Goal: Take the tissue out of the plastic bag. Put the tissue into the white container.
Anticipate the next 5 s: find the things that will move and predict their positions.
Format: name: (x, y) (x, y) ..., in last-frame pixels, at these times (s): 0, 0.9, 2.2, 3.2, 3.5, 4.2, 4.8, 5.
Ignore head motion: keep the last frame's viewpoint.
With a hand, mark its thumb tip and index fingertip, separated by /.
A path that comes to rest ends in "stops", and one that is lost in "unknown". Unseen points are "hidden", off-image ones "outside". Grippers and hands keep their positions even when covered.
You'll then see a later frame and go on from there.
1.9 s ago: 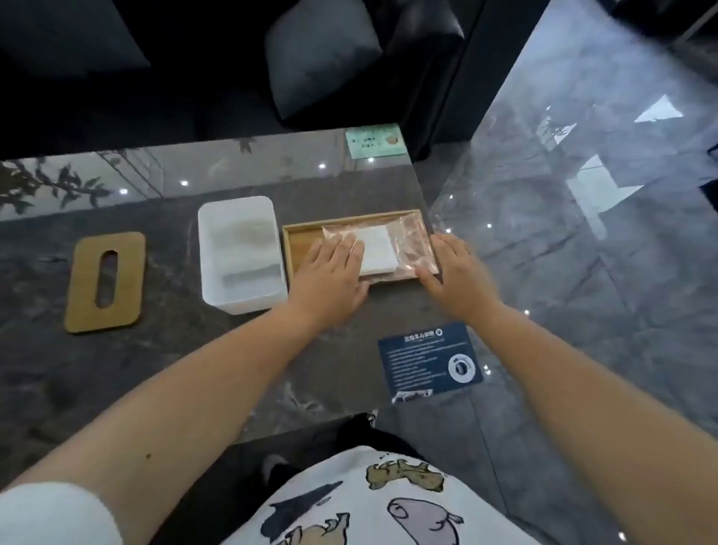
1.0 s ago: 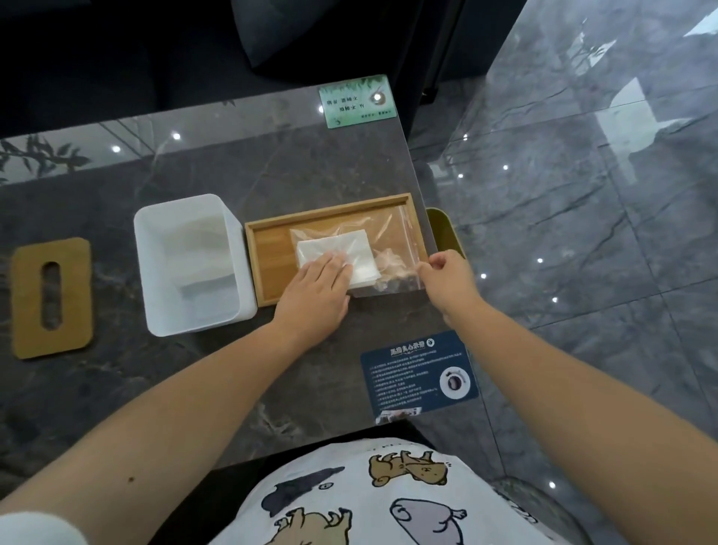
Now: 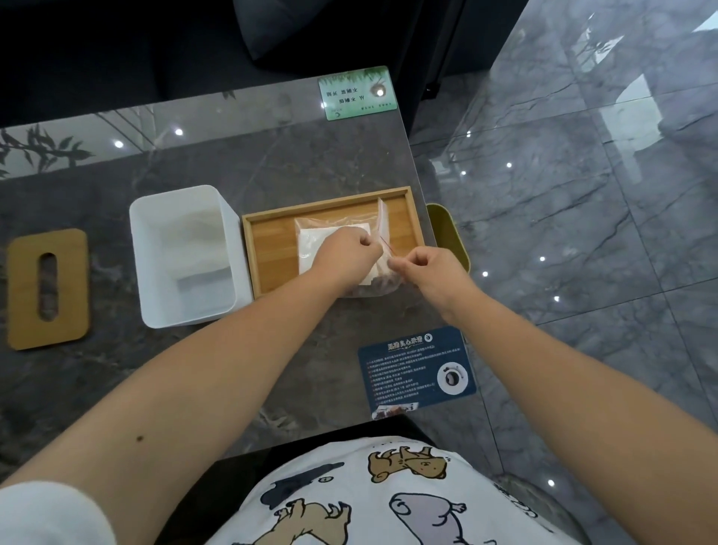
white tissue stack: (319, 243) (324, 243) (327, 249) (399, 237) (443, 233) (329, 283) (268, 427) (263, 402)
clear plastic bag: (350, 238) (347, 241) (345, 248) (347, 243) (359, 242) (374, 228) stops
left hand: (372, 246)/(368, 261) (377, 246)/(369, 271) (300, 258)/(294, 253) (289, 244)/(285, 242) (305, 254)/(283, 240) (254, 309)/(324, 312) (246, 435)/(250, 402) (245, 423)/(248, 392)
right hand: (389, 260)/(397, 276) (392, 253)/(382, 246) (354, 231)/(338, 237) (423, 231)/(426, 224) (470, 233)/(469, 225) (357, 312)/(353, 295) (276, 437)/(285, 375) (280, 405)/(272, 391)

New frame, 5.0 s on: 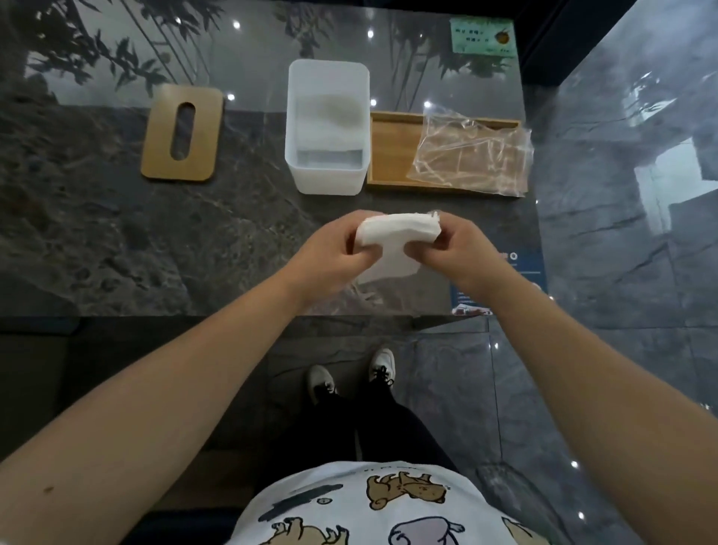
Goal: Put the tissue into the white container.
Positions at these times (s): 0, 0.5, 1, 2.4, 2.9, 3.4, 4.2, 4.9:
white tissue stack: (394, 240) (384, 251) (372, 214) (330, 114) (331, 125) (338, 114) (332, 115) (333, 118)
left hand: (383, 247)/(394, 219) (366, 261)/(367, 239) (344, 197)/(339, 182) (297, 95)/(301, 103) (298, 102)/(305, 97) (306, 108)/(308, 96) (315, 144)/(318, 115) (302, 126)/(284, 79)
right hand: (407, 248)/(403, 233) (393, 258)/(391, 240) (388, 207)/(389, 188) (353, 103)/(347, 105) (340, 110)/(344, 104) (371, 69)/(364, 64) (350, 143)/(342, 129) (348, 127)/(368, 84)

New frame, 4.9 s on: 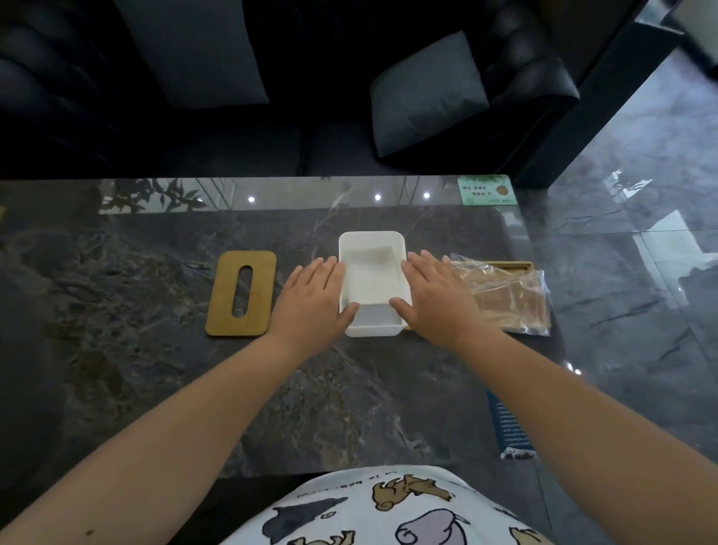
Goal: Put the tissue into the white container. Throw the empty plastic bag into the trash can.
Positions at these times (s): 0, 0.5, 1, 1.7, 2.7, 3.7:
clear plastic bag: (503, 296) (503, 296) (503, 296) (496, 296) (605, 315) (507, 325)
left hand: (354, 302)/(337, 263) (397, 346)/(378, 301) (489, 357)/(465, 313) (496, 321)/(479, 288) (538, 306)/(524, 292) (529, 302)/(517, 289)
right hand: (393, 299)/(406, 260) (440, 348)/(457, 298) (531, 356)/(539, 307) (534, 293)/(540, 279) (646, 335)/(657, 336) (526, 333)/(525, 344)

